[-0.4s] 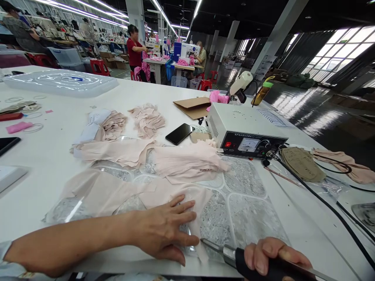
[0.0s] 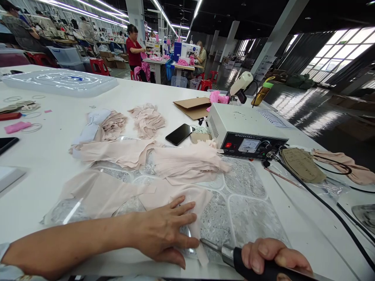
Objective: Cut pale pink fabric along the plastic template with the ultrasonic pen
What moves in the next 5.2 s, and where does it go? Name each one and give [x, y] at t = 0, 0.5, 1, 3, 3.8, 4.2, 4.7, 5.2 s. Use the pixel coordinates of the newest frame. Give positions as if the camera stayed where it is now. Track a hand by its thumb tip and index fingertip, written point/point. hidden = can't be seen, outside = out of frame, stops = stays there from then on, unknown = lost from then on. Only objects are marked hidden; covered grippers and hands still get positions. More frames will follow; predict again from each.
pale pink fabric piece: [154, 195] [154, 195] [154, 195] [183, 199] [160, 201] [103, 202] [115, 203] [120, 153]
left hand: [186, 270]/[198, 246] [184, 271]/[198, 247] [185, 268]/[198, 246] [176, 201]/[172, 201] [141, 189]/[150, 187] [82, 184]/[85, 189] [105, 192]/[106, 193] [109, 142]/[113, 145]

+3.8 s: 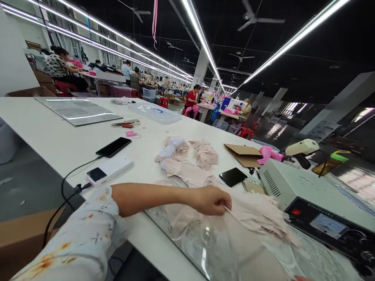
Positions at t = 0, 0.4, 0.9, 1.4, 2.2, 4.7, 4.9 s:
pale pink fabric piece: [234, 234] [174, 207] [179, 213] [187, 171] [180, 169] stops
pale pink fabric piece: hidden hidden hidden hidden [239, 201] [222, 244] [222, 244]
left hand: [219, 212]/[226, 215] [169, 186]/[169, 190] [178, 200]/[180, 200] [190, 161]/[188, 164] [242, 193]/[244, 188] [246, 259]/[266, 268] [247, 260]/[265, 271]

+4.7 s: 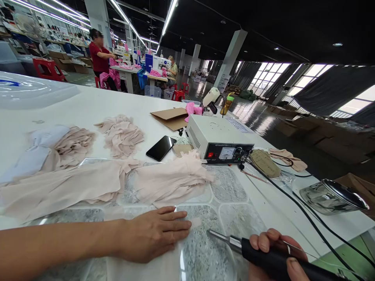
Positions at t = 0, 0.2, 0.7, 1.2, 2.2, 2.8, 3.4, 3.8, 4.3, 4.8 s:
black ultrasonic cutting pen: [284, 264] [280, 260] [277, 257] [274, 253] [270, 247] [263, 244] [254, 241] [261, 248] [259, 246] [268, 248]
pale pink fabric piece: [146, 254] [146, 254] [146, 254] [146, 254] [146, 254] [146, 254] [146, 254] [146, 254] [146, 254] [143, 271]
left hand: [173, 247]/[191, 237] [174, 248]/[190, 240] [175, 248]/[190, 245] [175, 248]/[190, 245] [175, 249]/[190, 245] [174, 251]/[191, 249] [174, 251]/[188, 247] [174, 250]/[190, 246] [175, 250]/[188, 246] [171, 251]/[185, 248]
right hand: [289, 253]/[285, 243] [283, 249]/[280, 236] [280, 246]/[277, 233] [276, 243]/[274, 234] [264, 232]/[267, 229] [259, 230]/[264, 231] [247, 226]/[250, 226] [260, 238]/[260, 235] [252, 234]/[255, 234] [259, 234]/[261, 230]

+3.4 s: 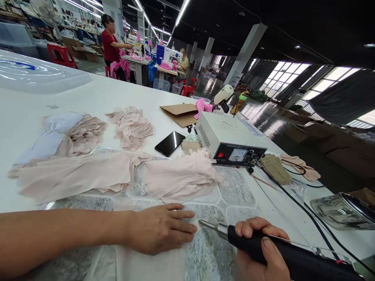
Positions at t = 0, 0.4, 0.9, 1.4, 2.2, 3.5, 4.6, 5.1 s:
black ultrasonic cutting pen: [270, 250] [276, 257] [274, 255] [284, 259] [304, 276] outside hidden hidden
pale pink fabric piece: [152, 250] [152, 250] [152, 250] [153, 264] [161, 255] [163, 238] [157, 246] [157, 246]
left hand: [181, 247]/[194, 245] [182, 246]/[197, 244] [182, 246]/[194, 244] [181, 248]/[194, 247] [170, 265]/[184, 264] [174, 259]/[191, 252] outside/[199, 273] outside/[199, 275]
right hand: [262, 233]/[265, 233] [276, 247]/[276, 244] [267, 242]/[270, 243] [274, 243]/[276, 238] [290, 257]/[292, 251] outside unknown

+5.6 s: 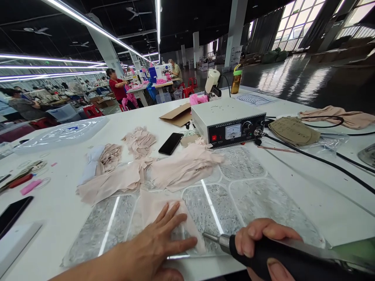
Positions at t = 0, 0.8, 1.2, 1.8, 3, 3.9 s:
black ultrasonic cutting pen: [278, 256] [268, 243] [265, 239] [266, 238] [258, 242] [244, 231]
right hand: [275, 250]/[273, 240] [259, 234]/[253, 224] [253, 230]/[250, 220] [255, 230]/[252, 220] [256, 235]/[252, 226] [237, 224]/[237, 219]

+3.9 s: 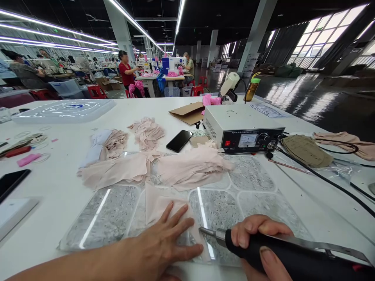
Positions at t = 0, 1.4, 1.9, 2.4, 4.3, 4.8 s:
pale pink fabric piece: [168, 217] [174, 220] [172, 216] [172, 218] [181, 222] [189, 218]
left hand: outside/[206, 251] [189, 224]/[195, 223] [195, 228]/[192, 214] [196, 232]/[193, 215] [193, 214]/[193, 216] [185, 230]/[195, 222]

